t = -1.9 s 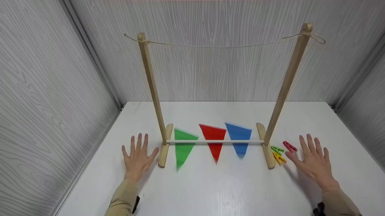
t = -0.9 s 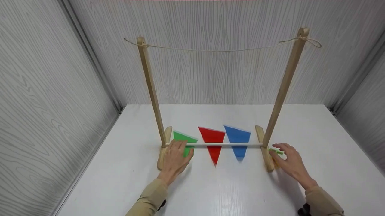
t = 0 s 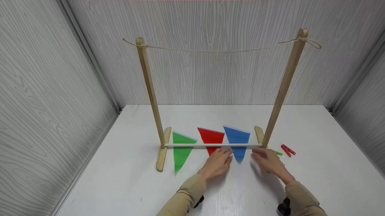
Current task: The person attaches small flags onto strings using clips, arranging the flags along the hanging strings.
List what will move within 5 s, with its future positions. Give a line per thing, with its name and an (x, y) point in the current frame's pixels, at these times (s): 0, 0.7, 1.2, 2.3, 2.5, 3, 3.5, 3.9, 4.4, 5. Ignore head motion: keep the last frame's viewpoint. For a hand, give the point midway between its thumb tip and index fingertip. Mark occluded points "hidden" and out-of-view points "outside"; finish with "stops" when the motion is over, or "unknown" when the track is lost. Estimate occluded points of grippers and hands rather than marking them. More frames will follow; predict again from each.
blue triangular flag: (238, 140) (238, 141) (239, 150) (239, 163) (239, 164) (239, 166) (240, 167) (248, 169) (252, 166) (249, 165)
left hand: (230, 152) (236, 164) (236, 168) (233, 171) (233, 174) (232, 172) (233, 168) (232, 163) (227, 152) (227, 153)
right hand: (250, 149) (248, 150) (249, 150) (249, 152) (249, 152) (248, 154) (248, 153) (251, 149) (251, 141) (247, 141)

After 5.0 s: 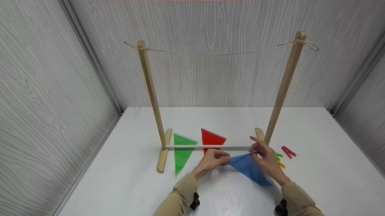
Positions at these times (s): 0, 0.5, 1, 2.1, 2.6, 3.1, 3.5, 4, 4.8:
blue triangular flag: (250, 167) (248, 167) (243, 163) (241, 163) (241, 162) (242, 162) (243, 162) (244, 160) (242, 145)
red clothespin: (288, 152) (288, 152) (288, 152) (288, 152) (289, 152) (288, 152) (288, 147) (284, 137) (289, 125)
left hand: (227, 154) (226, 155) (223, 151) (222, 151) (222, 152) (222, 152) (223, 151) (224, 149) (221, 138)
right hand: (248, 142) (247, 143) (261, 141) (290, 151) (289, 152) (290, 152) (288, 147) (286, 137) (293, 121)

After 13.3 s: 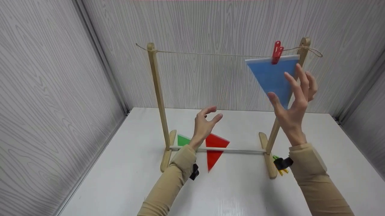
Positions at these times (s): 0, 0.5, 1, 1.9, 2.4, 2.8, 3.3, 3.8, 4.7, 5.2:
red triangular flag: (215, 146) (215, 146) (215, 146) (215, 146) (215, 146) (215, 147) (217, 152) (217, 156) (220, 168) (222, 172)
left hand: (217, 108) (210, 125) (208, 136) (211, 149) (211, 154) (210, 157) stops
right hand: (274, 81) (258, 116) (247, 130) (232, 149) (232, 151) (231, 152) (232, 152) (232, 153) stops

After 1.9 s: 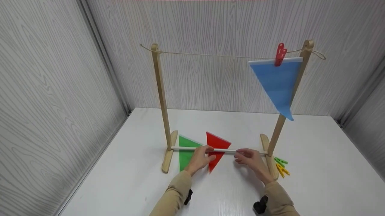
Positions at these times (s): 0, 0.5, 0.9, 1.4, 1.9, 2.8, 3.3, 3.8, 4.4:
red triangular flag: (217, 147) (217, 147) (217, 148) (218, 153) (219, 158) (221, 169) (223, 173) stops
left hand: (212, 150) (213, 155) (211, 158) (213, 158) stops
right hand: (233, 150) (233, 152) (233, 153) (233, 153) (233, 154) stops

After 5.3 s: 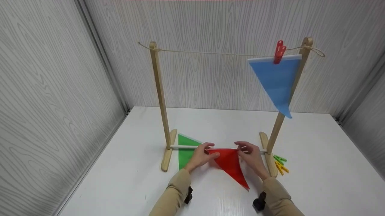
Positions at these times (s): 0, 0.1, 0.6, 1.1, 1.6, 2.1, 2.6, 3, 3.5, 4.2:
red triangular flag: (231, 163) (230, 162) (230, 161) (228, 159) (227, 155) (227, 154) (226, 153) stops
green clothespin: (279, 159) (279, 159) (279, 159) (279, 159) (279, 159) (279, 159) (279, 159) (280, 159) (280, 158) (285, 151)
left hand: (214, 147) (214, 146) (212, 144) (213, 144) (212, 143) (212, 142) stops
right hand: (233, 144) (233, 144) (233, 143) (241, 142) (265, 144) (279, 150) (278, 155) (278, 156) (279, 157) (286, 149)

